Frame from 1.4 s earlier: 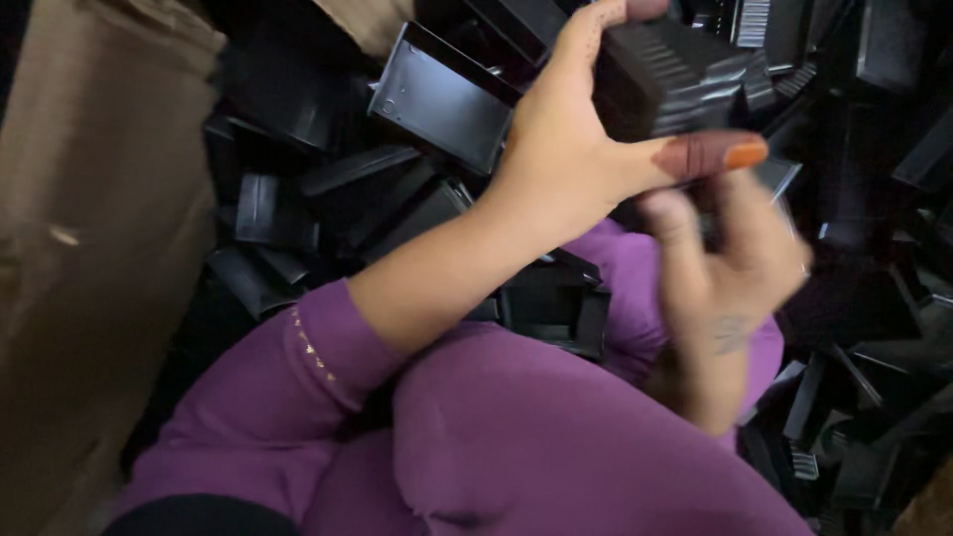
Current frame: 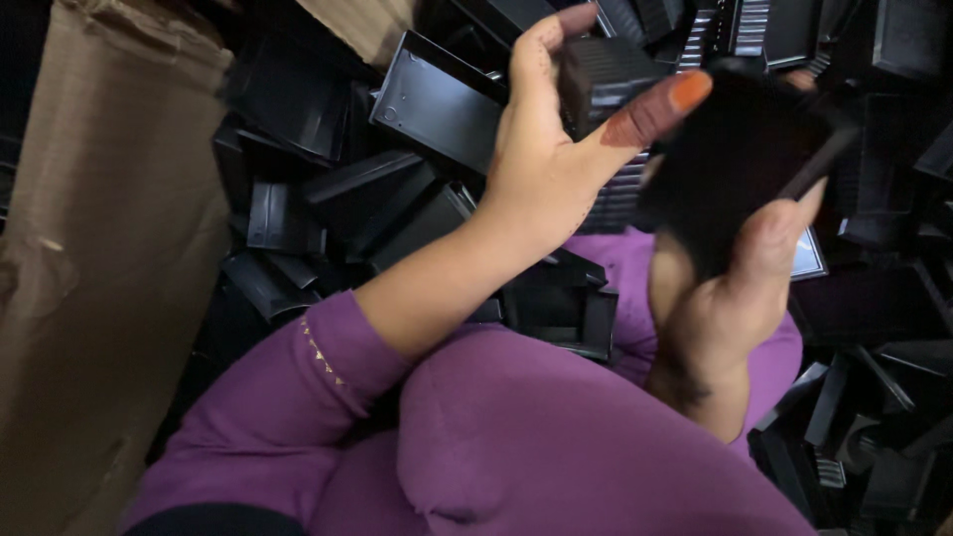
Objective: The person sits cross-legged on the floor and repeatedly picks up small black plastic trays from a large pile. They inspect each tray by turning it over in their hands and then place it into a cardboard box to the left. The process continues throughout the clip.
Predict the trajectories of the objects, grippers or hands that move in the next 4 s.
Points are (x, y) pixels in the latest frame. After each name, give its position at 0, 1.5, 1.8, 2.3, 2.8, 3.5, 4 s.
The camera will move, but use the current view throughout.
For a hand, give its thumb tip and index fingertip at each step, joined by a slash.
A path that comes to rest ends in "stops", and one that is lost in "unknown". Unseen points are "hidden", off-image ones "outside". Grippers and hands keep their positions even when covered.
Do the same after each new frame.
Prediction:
black plastic tray: hidden (746, 186) (742, 186) (574, 175) (554, 22) outside hidden
left hand: (668, 117)/(591, 20) outside (570, 1)/outside (573, 81)/(587, 19) (648, 63)/outside outside (629, 142)/(616, 72)
right hand: (767, 222)/(782, 107) (692, 209)/(807, 147) (691, 220)/(809, 132) (558, 262)/(609, 129) (591, 182)/(571, 164) (627, 269)/(624, 235) (657, 173)/(739, 137)

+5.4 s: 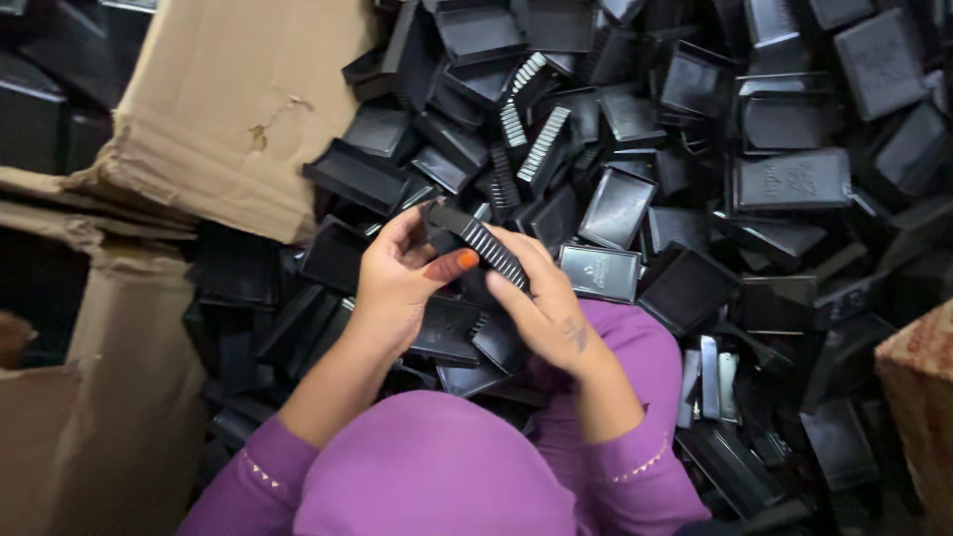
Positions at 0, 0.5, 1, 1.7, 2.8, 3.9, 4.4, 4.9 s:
black plastic tray: hidden hidden hidden hidden (439, 218) (404, 216) hidden hidden
black ribbed plastic tray: hidden hidden hidden hidden hidden hidden (525, 157) (397, 252)
left hand: (465, 259)/(439, 203) (474, 282)/(446, 201) (474, 313)/(456, 210) (379, 202)/(367, 164) (424, 231)/(441, 209) (450, 239)/(399, 170) (401, 208)/(292, 145) (353, 187)/(386, 196)
right hand: (499, 284)/(495, 231) (514, 296)/(495, 236) (490, 320)/(485, 245) (509, 243)/(550, 192) (472, 279)/(476, 220) (449, 303)/(448, 239) (517, 210)/(543, 174) (524, 278)/(504, 256)

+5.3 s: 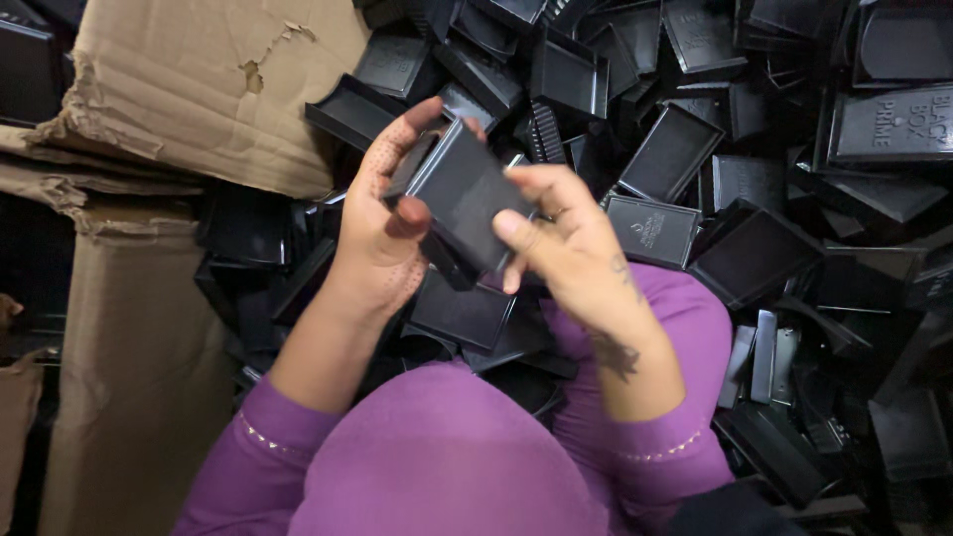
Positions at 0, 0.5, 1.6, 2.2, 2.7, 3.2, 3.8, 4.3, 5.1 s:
black plastic lid: hidden hidden hidden (591, 130) (548, 164) (504, 236) (514, 231) (509, 233) (547, 192)
black ribbed plastic tray: hidden hidden hidden hidden (437, 198) (469, 235) (482, 225) (486, 230) (524, 178)
left hand: (404, 222)/(439, 108) (424, 231)/(431, 106) (483, 214)/(478, 184) (484, 199)/(419, 113) (391, 242)/(485, 161) (486, 267)/(509, 198) (438, 290)/(482, 131) (516, 236)/(522, 184) (518, 231)/(507, 176)
right hand: (500, 229)/(499, 175) (472, 283)/(486, 175) (565, 155)/(570, 136) (602, 141)/(643, 91) (584, 181)/(593, 154) (489, 323)/(511, 181) (504, 310)/(539, 148) (519, 302)/(523, 158) (543, 221)/(579, 133)

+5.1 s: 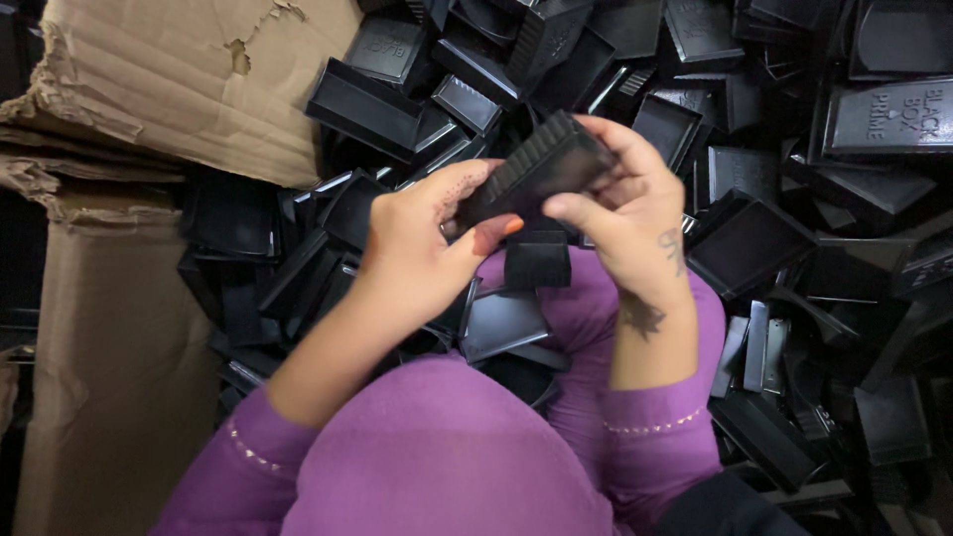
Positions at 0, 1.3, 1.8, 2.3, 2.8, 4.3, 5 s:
black plastic lid: (548, 182) (578, 233) (776, 108) (669, 131) (544, 209) (531, 126) (500, 213)
black ribbed plastic tray: (524, 167) (525, 178) (560, 188) hidden hidden hidden hidden
black ribbed plastic tray: hidden hidden hidden (525, 101) (504, 172) (542, 84) (508, 197)
left hand: (520, 221)/(507, 165) (509, 260)/(513, 161) (538, 217)/(521, 155) (492, 180)/(479, 140) (503, 201)/(536, 147) (492, 197)/(429, 88) (458, 157)/(473, 149)
right hand: (543, 212)/(579, 121) (617, 196)/(633, 115) (817, 154)/(798, 92) (622, 214)/(727, 80) (544, 264)/(565, 149) (550, 122)/(556, 82) (487, 210)/(530, 122)

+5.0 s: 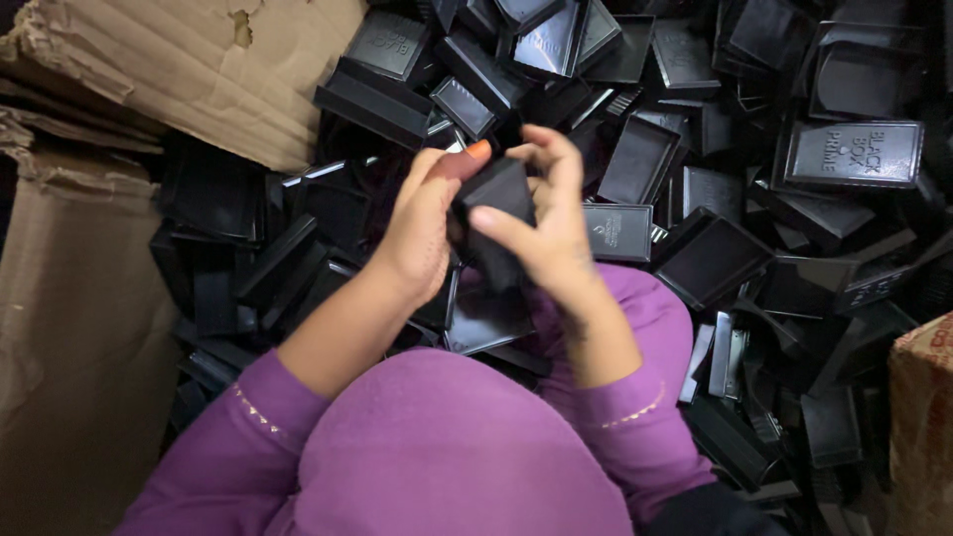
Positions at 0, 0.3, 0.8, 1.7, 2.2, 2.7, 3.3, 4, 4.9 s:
black plastic lid: (494, 216) (487, 208) (487, 187) (545, 249) hidden hidden hidden hidden hidden
black ribbed plastic tray: (503, 201) (516, 208) (511, 194) (554, 258) hidden hidden hidden hidden hidden
black ribbed plastic tray: hidden hidden hidden hidden hidden (469, 151) (487, 145) (489, 156) (566, 286)
black plastic lid: hidden hidden hidden hidden (550, 164) (510, 121) (551, 151) (526, 138) (549, 274)
left hand: (457, 158)/(471, 152) (478, 169)/(491, 164) (503, 188)/(460, 152) (562, 316)/(532, 233) (443, 129)/(330, 53) (495, 215)/(479, 115) (501, 189)/(521, 160) (482, 180)/(510, 164) (553, 307)/(555, 288)
right hand: (485, 212)/(529, 131) (503, 198)/(533, 126) (515, 188)/(518, 125) (610, 200)/(567, 204) (544, 178)/(558, 132) (470, 254)/(519, 204) (590, 162)/(590, 132) (537, 202)/(552, 131) (660, 201)/(560, 249)

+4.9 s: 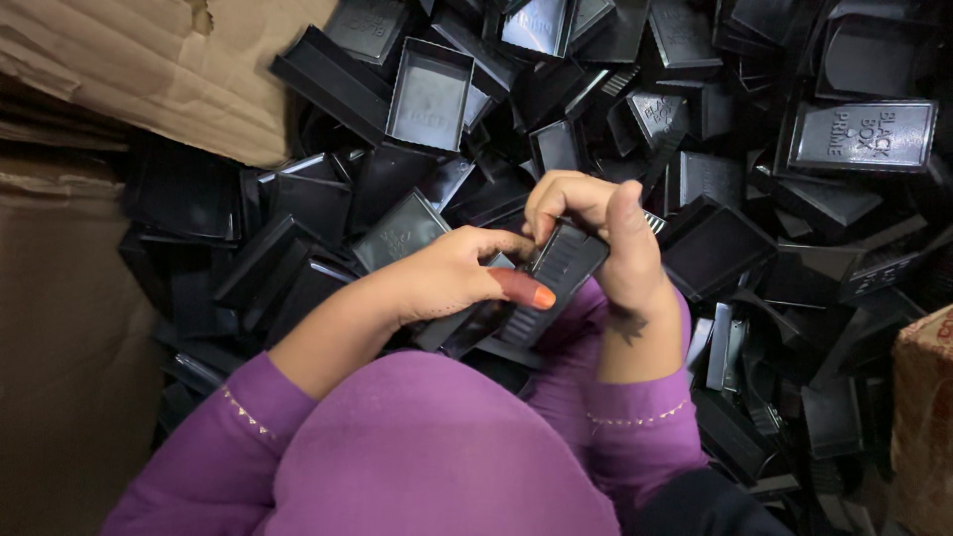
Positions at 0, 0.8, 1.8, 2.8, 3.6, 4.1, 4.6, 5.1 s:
black ribbed plastic tray: (554, 283) (547, 244) hidden hidden hidden hidden hidden hidden
black plastic lid: (536, 271) (535, 236) hidden hidden hidden hidden hidden hidden
glossy black shallow tray: (430, 95) (430, 95) (440, 229) (509, 203) (505, 183) (501, 209) (534, 284) hidden
black ribbed plastic tray: hidden hidden (454, 241) (530, 225) (535, 171) (549, 211) (549, 294) hidden
left hand: (542, 304)/(545, 283) (534, 282)/(546, 263) (419, 151)/(431, 131) (522, 227)/(508, 153) (535, 257)/(508, 160) (504, 267)/(502, 147) (540, 355)/(536, 276) (159, 24)/outside
right hand: (649, 195)/(548, 243) (677, 162)/(582, 187) (451, 210)/(441, 162) (542, 170)/(552, 149) (550, 229)/(547, 123) (504, 280)/(522, 154) (592, 241)/(559, 249) (563, 251)/(584, 171)

